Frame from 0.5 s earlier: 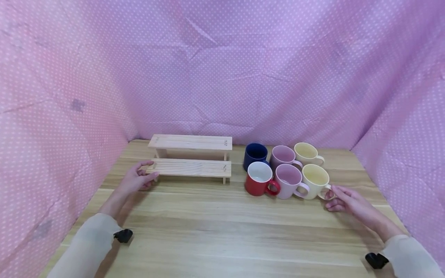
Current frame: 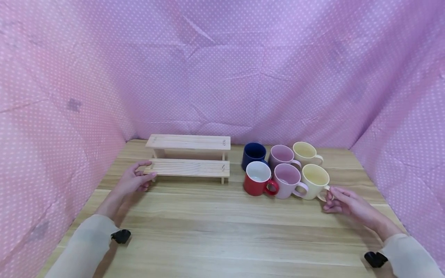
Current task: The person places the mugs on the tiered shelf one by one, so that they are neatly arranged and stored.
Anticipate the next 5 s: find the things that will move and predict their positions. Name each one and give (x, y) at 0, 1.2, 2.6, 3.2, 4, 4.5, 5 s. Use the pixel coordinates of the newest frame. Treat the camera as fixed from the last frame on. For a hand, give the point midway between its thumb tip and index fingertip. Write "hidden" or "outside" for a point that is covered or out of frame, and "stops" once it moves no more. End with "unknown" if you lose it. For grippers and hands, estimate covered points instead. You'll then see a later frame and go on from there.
pale yellow mug: (314, 181) (319, 183) (287, 143) (248, 128) (189, 122) (167, 124) (157, 128)
right hand: (332, 197) (338, 200) (316, 157) (274, 137) (208, 125) (179, 127) (163, 131)

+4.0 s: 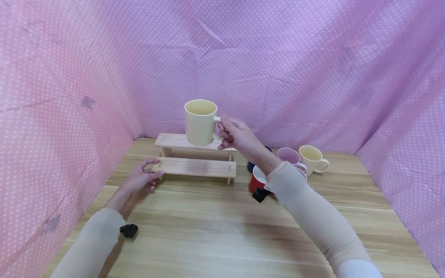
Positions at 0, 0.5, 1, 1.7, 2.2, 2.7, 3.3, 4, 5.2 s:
pale yellow mug: (200, 121) (178, 123) (167, 126) (169, 128) stops
right hand: (219, 124) (190, 126) (174, 129) (175, 133) (173, 132) (173, 131) (197, 130) (284, 138) (307, 187)

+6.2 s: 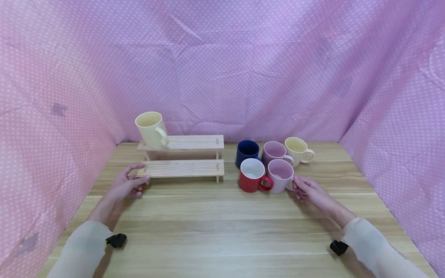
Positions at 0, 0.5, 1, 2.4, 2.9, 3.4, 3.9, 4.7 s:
pink mug: (280, 175) (279, 176) (279, 177) (268, 144) (243, 136) (218, 132) (195, 127) (181, 128)
right hand: (294, 185) (294, 185) (292, 191) (282, 159) (257, 148) (230, 141) (203, 134) (186, 132)

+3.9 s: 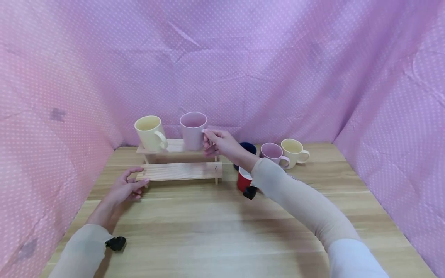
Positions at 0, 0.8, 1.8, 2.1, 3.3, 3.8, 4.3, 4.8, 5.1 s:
pink mug: (193, 130) (180, 131) stops
red mug with white interior: (244, 179) (244, 179) (244, 179) (244, 179) (244, 179) (244, 179) (244, 179) (244, 179) (253, 171)
right hand: (202, 136) (185, 135) (185, 137) (185, 137) (208, 139) (246, 151) (265, 162) (263, 184) (263, 183)

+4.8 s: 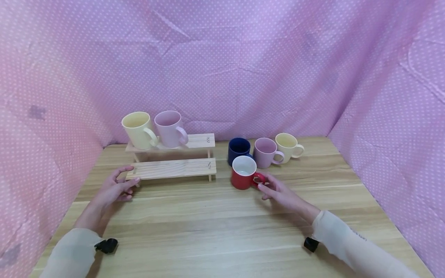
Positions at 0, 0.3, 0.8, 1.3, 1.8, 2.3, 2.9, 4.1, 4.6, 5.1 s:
red mug with white interior: (243, 172) (243, 173) (244, 175) (246, 177) (244, 174) (245, 173) (243, 175) (245, 159) (235, 148) (221, 135)
right hand: (257, 181) (257, 180) (254, 181) (255, 181) (255, 181) (256, 182) (255, 186) (260, 173) (249, 159) (232, 144)

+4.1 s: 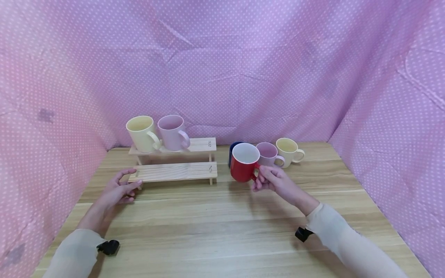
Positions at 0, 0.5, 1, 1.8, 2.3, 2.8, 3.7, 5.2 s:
red mug with white interior: (244, 162) (235, 151) (222, 138) (206, 133) stops
right hand: (260, 177) (250, 162) (233, 148) (214, 140) (211, 141) (211, 139) (221, 141) (305, 151)

